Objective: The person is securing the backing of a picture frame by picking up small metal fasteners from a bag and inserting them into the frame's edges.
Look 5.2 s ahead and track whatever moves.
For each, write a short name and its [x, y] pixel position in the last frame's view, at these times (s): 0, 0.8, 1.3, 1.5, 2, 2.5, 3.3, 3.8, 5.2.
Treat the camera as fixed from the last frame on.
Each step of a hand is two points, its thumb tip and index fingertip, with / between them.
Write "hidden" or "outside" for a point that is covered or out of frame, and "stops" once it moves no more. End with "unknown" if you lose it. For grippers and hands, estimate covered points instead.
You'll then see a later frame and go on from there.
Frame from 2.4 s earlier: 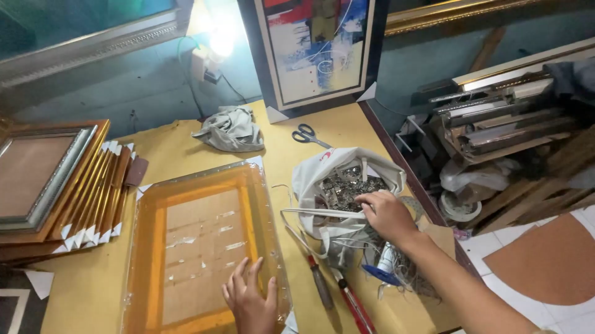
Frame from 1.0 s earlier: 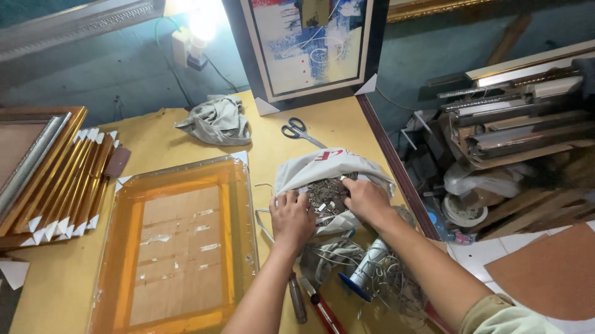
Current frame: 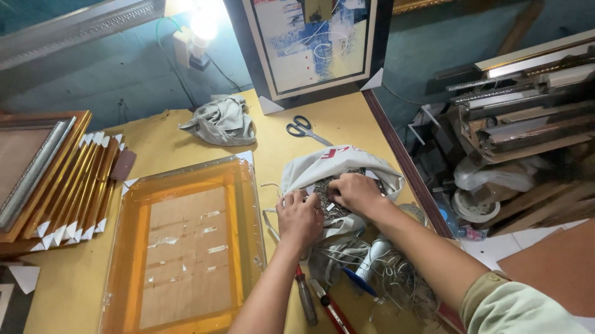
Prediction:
blue and white cord spool: [369, 266] [369, 266] [369, 266] [369, 266] [369, 266] [369, 266] [369, 266] [369, 266] [367, 249]
left hand: [318, 213]/[315, 210] [325, 205]/[323, 203] [323, 205]/[320, 204] [315, 200]/[314, 201] stops
right hand: [333, 196]/[332, 194] [328, 196]/[327, 200] [327, 198]/[328, 200] [334, 196]/[334, 198] [333, 198]/[333, 195] [328, 201]/[323, 202] [333, 194]/[329, 190] [336, 190]/[334, 187] [324, 194]/[326, 192]

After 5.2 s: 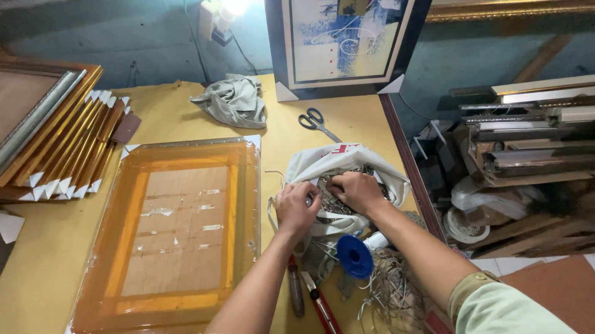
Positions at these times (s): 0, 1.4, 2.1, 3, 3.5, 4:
blue and white cord spool: [364, 250] [384, 206] stops
left hand: [318, 198]/[316, 196] [325, 198]/[323, 192] [315, 187]/[313, 172] [309, 185]/[305, 165] [309, 185]/[305, 167] [314, 184]/[312, 174]
right hand: [329, 190]/[331, 188] [363, 175]/[354, 176] [335, 183]/[325, 179] [338, 181]/[328, 182] [327, 175]/[330, 175] [326, 173]/[323, 175]

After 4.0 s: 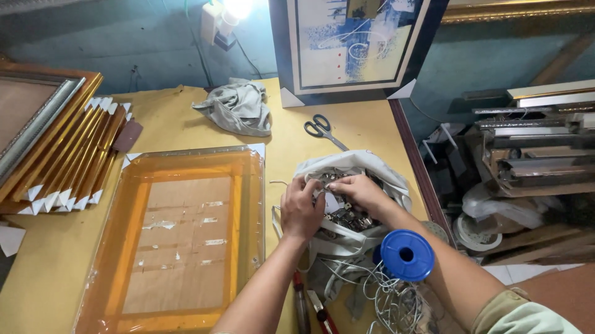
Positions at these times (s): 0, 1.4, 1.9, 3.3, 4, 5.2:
blue and white cord spool: [401, 256] [401, 256] [401, 256] [401, 256] [396, 272] [415, 252]
left hand: [321, 197]/[319, 187] [315, 198]/[302, 165] [315, 198]/[308, 182] [315, 196]/[313, 181] stops
right hand: [334, 187]/[331, 187] [317, 184]/[322, 186] [320, 177]/[325, 178] [367, 217]/[355, 214] [355, 211]/[339, 209] [352, 213]/[354, 208]

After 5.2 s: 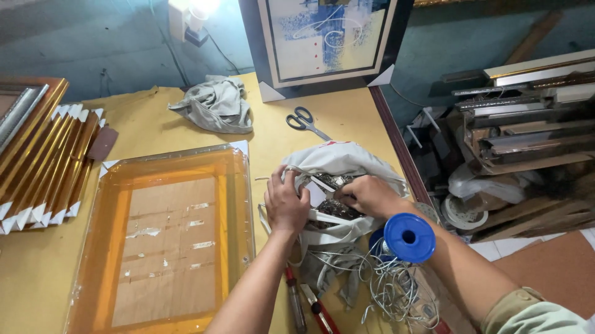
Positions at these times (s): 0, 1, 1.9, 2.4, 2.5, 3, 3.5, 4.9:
small bunch of metal fasteners: hidden hidden [356, 253] [222, 282] [200, 288] [186, 308] [186, 308] [183, 303]
left hand: [302, 190]/[298, 175] [302, 190]/[298, 176] [289, 238]/[286, 239] [194, 304]/[190, 291] [181, 306]/[178, 294] [167, 311]/[172, 298] [186, 298]/[188, 287] [184, 301]/[186, 297]
right hand: [340, 203]/[341, 199] [340, 193]/[341, 193] [355, 249]/[356, 239] [231, 288]/[224, 281] [212, 290]/[199, 288] [208, 292]/[199, 277] [208, 291]/[205, 281] [192, 297]/[188, 285]

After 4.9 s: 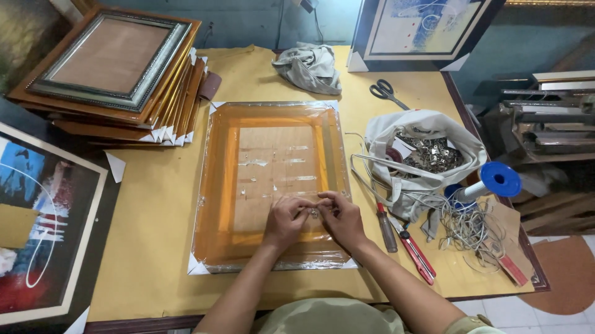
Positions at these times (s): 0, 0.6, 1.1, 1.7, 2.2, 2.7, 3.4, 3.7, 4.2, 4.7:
left hand: [312, 210]/[315, 207] [313, 209]/[313, 207] [313, 210]/[314, 207] [310, 209]/[310, 208] [303, 207]/[304, 205] [308, 211]/[309, 209] [309, 207]/[309, 204] [302, 204]/[303, 200] [302, 206]/[302, 203] [304, 209]/[303, 207]
right hand: [319, 208]/[319, 197] [314, 207]/[314, 206] [316, 209]/[315, 207] [315, 213]/[313, 209] [319, 207]/[315, 200] [313, 211]/[312, 204] [315, 210]/[313, 207] [322, 204]/[316, 200] [314, 213]/[314, 209] [324, 201]/[324, 202]

